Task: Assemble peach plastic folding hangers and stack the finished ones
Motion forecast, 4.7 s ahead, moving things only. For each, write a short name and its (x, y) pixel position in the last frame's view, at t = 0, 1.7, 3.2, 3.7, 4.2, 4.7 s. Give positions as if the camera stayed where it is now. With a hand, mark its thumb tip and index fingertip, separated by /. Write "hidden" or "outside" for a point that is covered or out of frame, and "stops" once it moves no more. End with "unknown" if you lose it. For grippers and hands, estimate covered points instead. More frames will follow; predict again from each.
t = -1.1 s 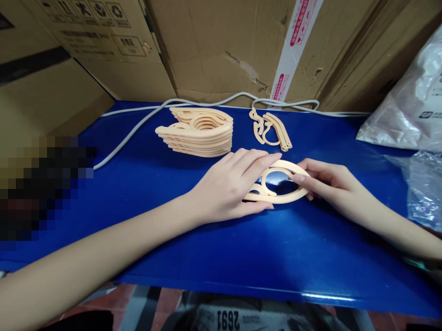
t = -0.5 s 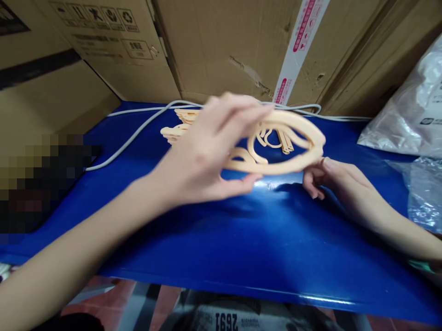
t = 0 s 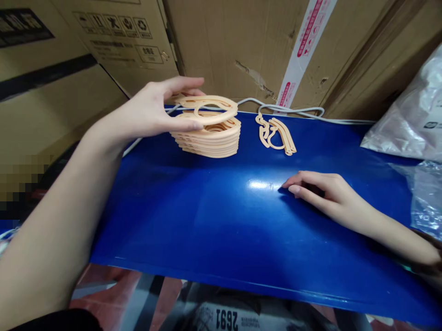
folded peach plastic hanger: (202, 109) (205, 119) stops
curved peach hanger arm: (282, 136) (282, 136) (274, 175) (275, 179) stops
curved peach hanger arm: (287, 134) (287, 134) (279, 169) (282, 177) stops
peach plastic hanger hook: (272, 143) (272, 143) (262, 186) (262, 188) (265, 187) (269, 185)
peach plastic hanger hook: (263, 134) (263, 134) (263, 134) (259, 134) (285, 143) (288, 158)
right hand: (291, 191)/(284, 192) (289, 194)/(281, 193) (270, 211)/(267, 186) (260, 129)/(267, 123) (286, 151)/(278, 144) (287, 166)/(280, 159)

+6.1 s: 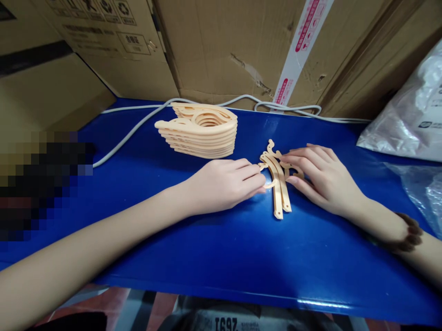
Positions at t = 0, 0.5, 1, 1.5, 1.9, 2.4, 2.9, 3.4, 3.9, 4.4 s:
curved peach hanger arm: (276, 185) (276, 185) (276, 185) (276, 185) (275, 183) (275, 184) (262, 184) (257, 181) (251, 198) (250, 194)
peach plastic hanger hook: (266, 181) (286, 202) (287, 194) (326, 156) (315, 149) (342, 163) (337, 128) (317, 136) (327, 148) (319, 140)
peach plastic hanger hook: (294, 168) (281, 186) stops
left hand: (266, 188)/(254, 184) (272, 218)/(270, 211) (272, 212)/(283, 206) (267, 204)/(277, 177) (267, 204)/(282, 185) (268, 206)/(283, 185) (266, 199)/(263, 189) (261, 192)/(260, 184) (263, 190)/(257, 186) (260, 196)/(259, 187)
right hand: (286, 179)/(277, 162) (287, 194)/(273, 179) (298, 179)/(290, 175) (295, 171)/(297, 177) (285, 166)/(287, 170) (313, 165)/(321, 187) (309, 130)/(316, 145) (288, 145)/(295, 152) (299, 149)/(306, 167) (292, 143)/(298, 156)

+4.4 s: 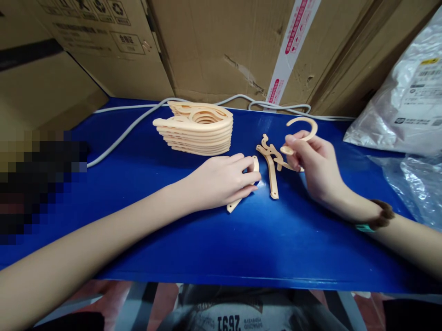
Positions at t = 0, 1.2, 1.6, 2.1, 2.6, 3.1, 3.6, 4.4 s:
curved peach hanger arm: (247, 186) (246, 177) (250, 181) (247, 171) (249, 164) (250, 165) (253, 172) (252, 172)
peach plastic hanger hook: (308, 133) (292, 143) (295, 143) (294, 143) (297, 143) (298, 143) (290, 150) (296, 146)
left hand: (256, 188)/(255, 180) (251, 182)/(261, 165) (251, 182)/(266, 163) (250, 172)/(254, 168) (257, 170)/(255, 163) (255, 170)/(254, 164) (257, 176)/(254, 170) (258, 177)/(255, 171)
right hand: (284, 137)/(290, 149) (273, 151)/(276, 150) (279, 146)/(278, 153) (276, 150)/(283, 136) (279, 149)/(289, 131) (280, 150)/(289, 130) (273, 157)/(278, 139) (277, 155)/(284, 134)

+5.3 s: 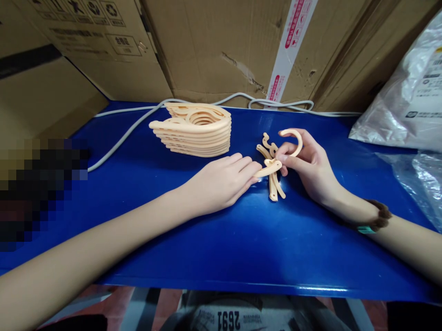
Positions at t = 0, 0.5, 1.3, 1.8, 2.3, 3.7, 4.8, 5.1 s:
curved peach hanger arm: (252, 175) (252, 176) (251, 174) (251, 175) (251, 183) (248, 171) (244, 175) (245, 180)
left hand: (259, 179)/(257, 171) (259, 181)/(259, 175) (257, 178)/(255, 171) (258, 178)/(255, 172) (260, 186)/(255, 180) (252, 172)/(264, 152) (248, 177)/(259, 157) (250, 182)/(262, 162)

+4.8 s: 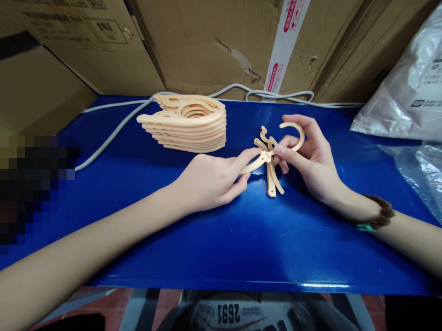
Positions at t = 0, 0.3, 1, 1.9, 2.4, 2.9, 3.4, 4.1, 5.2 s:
curved peach hanger arm: (242, 170) (242, 175) (242, 176) (242, 178) (242, 178) (242, 178) (240, 179) (241, 178) (243, 186)
peach plastic hanger hook: (296, 143) (291, 146) (290, 148) (288, 148) (288, 148) (288, 148) (287, 149) (288, 149) (286, 156)
left hand: (245, 173)/(257, 151) (247, 177)/(260, 156) (247, 179)/(260, 158) (247, 180)/(260, 161) (247, 180)/(260, 162) (246, 180)/(258, 162) (247, 181)/(257, 164) (248, 179)/(260, 161) (255, 188)/(264, 175)
right hand: (274, 150)/(284, 121) (272, 154)/(276, 126) (270, 155)/(273, 129) (267, 156)/(270, 130) (267, 156)/(270, 130) (267, 157)/(270, 130) (265, 158)/(268, 133) (267, 156)/(270, 131) (264, 164)/(263, 140)

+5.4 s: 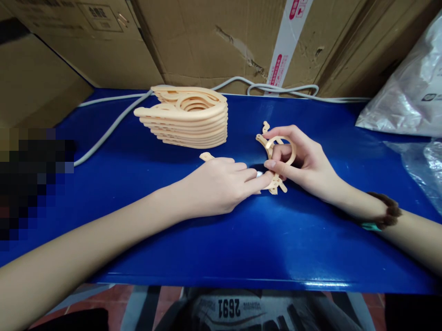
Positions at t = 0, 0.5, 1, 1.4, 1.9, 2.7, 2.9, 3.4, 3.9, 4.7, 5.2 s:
left hand: (255, 184)/(269, 175) (256, 184)/(263, 172) (258, 183)/(264, 166) (256, 183)/(264, 168) (256, 185)/(258, 176) (256, 185)/(252, 179) (256, 186)/(252, 179) (254, 186)/(251, 180) (253, 186)/(254, 178) (257, 184)/(254, 176) (257, 181)/(264, 167)
right hand: (266, 165)/(264, 139) (269, 157)/(267, 133) (269, 155)/(268, 131) (269, 154)/(267, 132) (268, 156)/(265, 134) (267, 156)/(264, 135) (267, 156)/(264, 135) (266, 157)/(263, 136) (266, 157)/(263, 136) (268, 154)/(267, 132) (267, 156)/(270, 129)

